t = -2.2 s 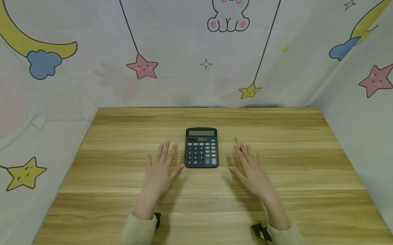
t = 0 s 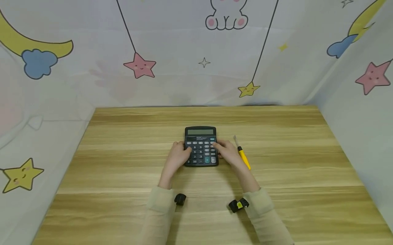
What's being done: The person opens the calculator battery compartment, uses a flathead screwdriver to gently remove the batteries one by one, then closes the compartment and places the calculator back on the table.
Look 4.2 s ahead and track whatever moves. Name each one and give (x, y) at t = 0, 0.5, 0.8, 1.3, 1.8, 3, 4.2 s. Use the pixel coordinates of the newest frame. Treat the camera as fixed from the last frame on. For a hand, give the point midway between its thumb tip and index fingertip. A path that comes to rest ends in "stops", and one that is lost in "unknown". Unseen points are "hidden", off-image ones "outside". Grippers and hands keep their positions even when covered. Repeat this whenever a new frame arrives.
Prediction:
right hand: (210, 141) (210, 141) (210, 140) (215, 137) (216, 136) (219, 136) (215, 140)

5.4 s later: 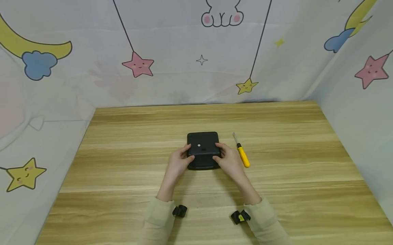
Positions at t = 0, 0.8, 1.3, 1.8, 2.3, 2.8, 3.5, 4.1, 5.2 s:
black battery cover: (204, 154) (203, 154) (203, 154) (203, 154) (204, 154) (204, 154) (206, 156) (219, 163) (231, 175)
right hand: (210, 150) (205, 151) (199, 151) (199, 152) (199, 152) (199, 152) (200, 156) (216, 164) (228, 175)

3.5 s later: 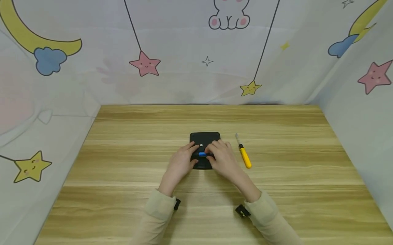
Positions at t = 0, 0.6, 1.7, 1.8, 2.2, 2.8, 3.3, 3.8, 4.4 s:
yellow-handled flathead screwdriver: (243, 151) (243, 151) (243, 151) (243, 151) (243, 151) (243, 151) (243, 151) (242, 153) (231, 160)
black battery cover: (208, 155) (221, 163) (233, 175) stops
right hand: (203, 155) (218, 163) (230, 175) (230, 176) (228, 173) (239, 153) (239, 153) (237, 153) (227, 162)

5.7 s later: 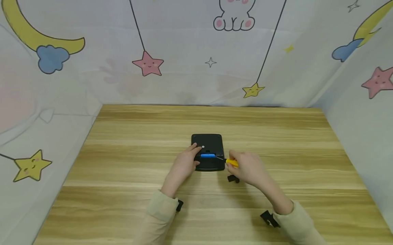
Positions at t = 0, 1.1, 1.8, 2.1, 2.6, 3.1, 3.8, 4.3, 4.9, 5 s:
yellow-handled flathead screwdriver: (231, 162) (237, 159) (250, 153) (250, 155) (252, 160) (252, 161) (255, 162) stops
right hand: (226, 164) (233, 161) (246, 154) (247, 155) (247, 159) (247, 160) (232, 152) (207, 155) stops

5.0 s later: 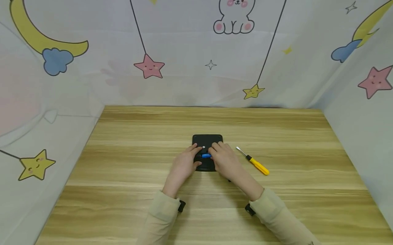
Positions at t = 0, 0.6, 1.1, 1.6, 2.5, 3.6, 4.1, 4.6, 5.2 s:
black battery cover: (235, 177) (235, 177) (235, 177) (235, 177) (235, 177) (234, 178) (234, 179) (230, 170) (212, 157)
blue battery: (208, 156) (208, 155) (226, 156) (235, 160) (238, 164) stops
right hand: (207, 154) (209, 154) (224, 157) (233, 160) (237, 163) (230, 179) (229, 178) (227, 169) (216, 157)

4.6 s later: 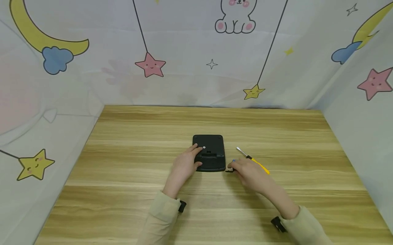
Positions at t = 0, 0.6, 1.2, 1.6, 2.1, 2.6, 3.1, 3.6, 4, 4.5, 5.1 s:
black battery cover: (231, 170) (212, 157) (209, 154) (208, 154) (208, 154) (208, 154) (208, 155) (209, 157) (209, 157) (209, 157) (208, 154)
left hand: (199, 155) (199, 155) (199, 154) (199, 155) (199, 154) (199, 154) (199, 155) (200, 156) (194, 156) (194, 151) (193, 150)
right hand: (228, 169) (216, 157) (207, 149) (203, 149) (203, 150) (203, 150) (204, 153) (208, 157) (219, 157) (217, 152) (217, 151)

